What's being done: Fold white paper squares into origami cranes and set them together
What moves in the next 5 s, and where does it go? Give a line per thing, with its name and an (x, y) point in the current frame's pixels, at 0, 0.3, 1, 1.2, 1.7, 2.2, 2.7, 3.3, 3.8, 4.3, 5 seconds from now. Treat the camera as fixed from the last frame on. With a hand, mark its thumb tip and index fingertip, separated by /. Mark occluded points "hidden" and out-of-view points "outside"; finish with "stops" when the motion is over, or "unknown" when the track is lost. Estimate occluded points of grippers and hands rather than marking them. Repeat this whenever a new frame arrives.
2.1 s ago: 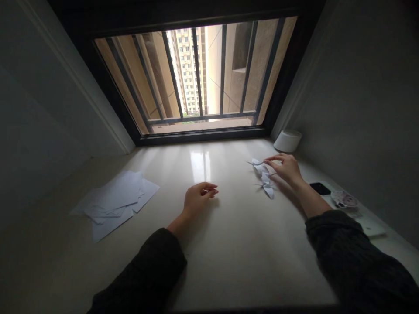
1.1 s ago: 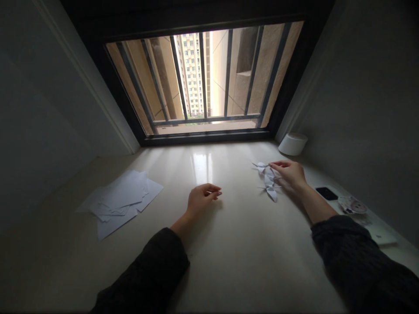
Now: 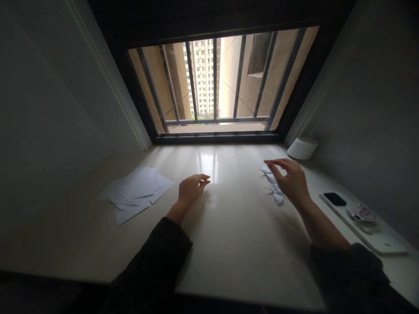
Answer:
white paper square: (139, 184) (133, 185) (135, 187) (135, 185) (140, 179) (194, 166) (216, 179) (218, 179) (220, 177) (219, 178) (221, 180)
left hand: (209, 181)/(209, 178) (160, 183)/(153, 172) (160, 176)/(151, 174) (157, 175)/(153, 177) (155, 173)/(151, 176) (179, 159)/(180, 163) (207, 176)/(203, 174) (211, 187)/(211, 175) (209, 174)/(214, 178) (216, 180)/(216, 176) (218, 182)/(220, 178)
right hand: (268, 165)/(265, 163) (219, 196)/(215, 191) (216, 202)/(211, 197) (217, 201)/(212, 197) (218, 201)/(213, 197) (221, 196)/(222, 177) (222, 195)/(221, 181) (233, 184)/(233, 184) (235, 180)/(235, 185) (232, 180)/(231, 184) (232, 180)/(231, 172)

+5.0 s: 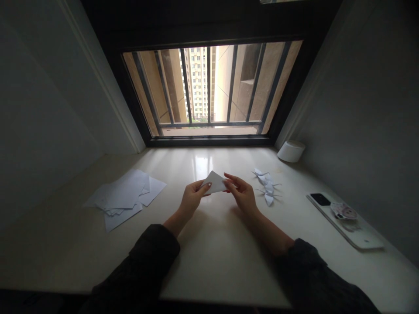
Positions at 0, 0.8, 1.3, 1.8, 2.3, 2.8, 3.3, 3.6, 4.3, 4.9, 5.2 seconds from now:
white paper square: (215, 182) (215, 183) (216, 183) (214, 187) (214, 188) (213, 187) (213, 186) (214, 185) (215, 187) (215, 188) (227, 185)
left hand: (211, 184)/(214, 180) (212, 184)/(214, 179) (213, 184)/(211, 174) (213, 187)/(214, 182) (212, 187)/(211, 178) (212, 185)/(210, 177) (211, 184)/(210, 177) (212, 185)/(210, 178) (211, 184)/(210, 178) (212, 183)/(211, 183) (220, 183)/(219, 184)
right hand: (225, 182)/(224, 174) (225, 184)/(223, 176) (224, 185)/(222, 178) (223, 187)/(220, 180) (221, 187)/(221, 180) (220, 188)/(220, 180) (221, 188)/(220, 179) (221, 187)/(221, 179) (222, 187)/(221, 178) (224, 186)/(226, 177) (223, 186)/(222, 187)

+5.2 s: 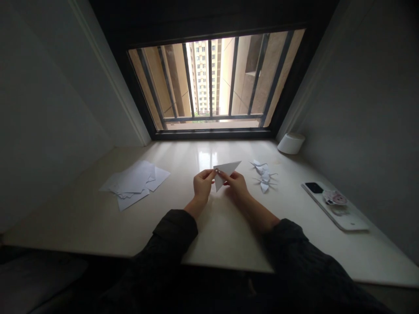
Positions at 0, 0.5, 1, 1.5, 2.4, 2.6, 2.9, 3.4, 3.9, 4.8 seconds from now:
white paper square: (223, 172) (219, 171) (215, 172) (218, 168) (219, 169) (219, 169) (219, 168) (217, 171) (217, 163) (213, 166)
left hand: (217, 170)/(217, 171) (212, 169)/(211, 176) (209, 168)/(206, 175) (215, 168)/(213, 168) (222, 177)/(220, 179) (221, 176)/(220, 179) (221, 177)/(220, 178) (214, 174)/(209, 174) (217, 172)/(218, 173) (197, 161)/(199, 167)
right hand: (219, 172)/(219, 174) (218, 173)/(219, 178) (218, 174)/(220, 180) (220, 171)/(223, 179) (230, 164)/(233, 172) (233, 163)/(234, 172) (238, 161)/(235, 172) (221, 176)/(223, 178) (221, 172)/(220, 178) (215, 176)/(216, 181)

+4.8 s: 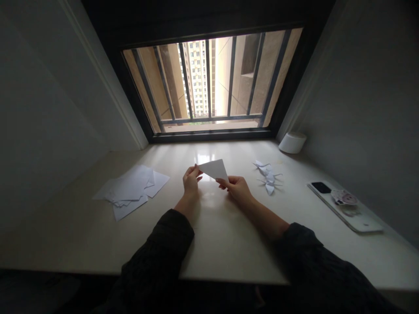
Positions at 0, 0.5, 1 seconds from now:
left hand: (198, 164)/(200, 170) (195, 165)/(196, 170) (208, 166)/(208, 163)

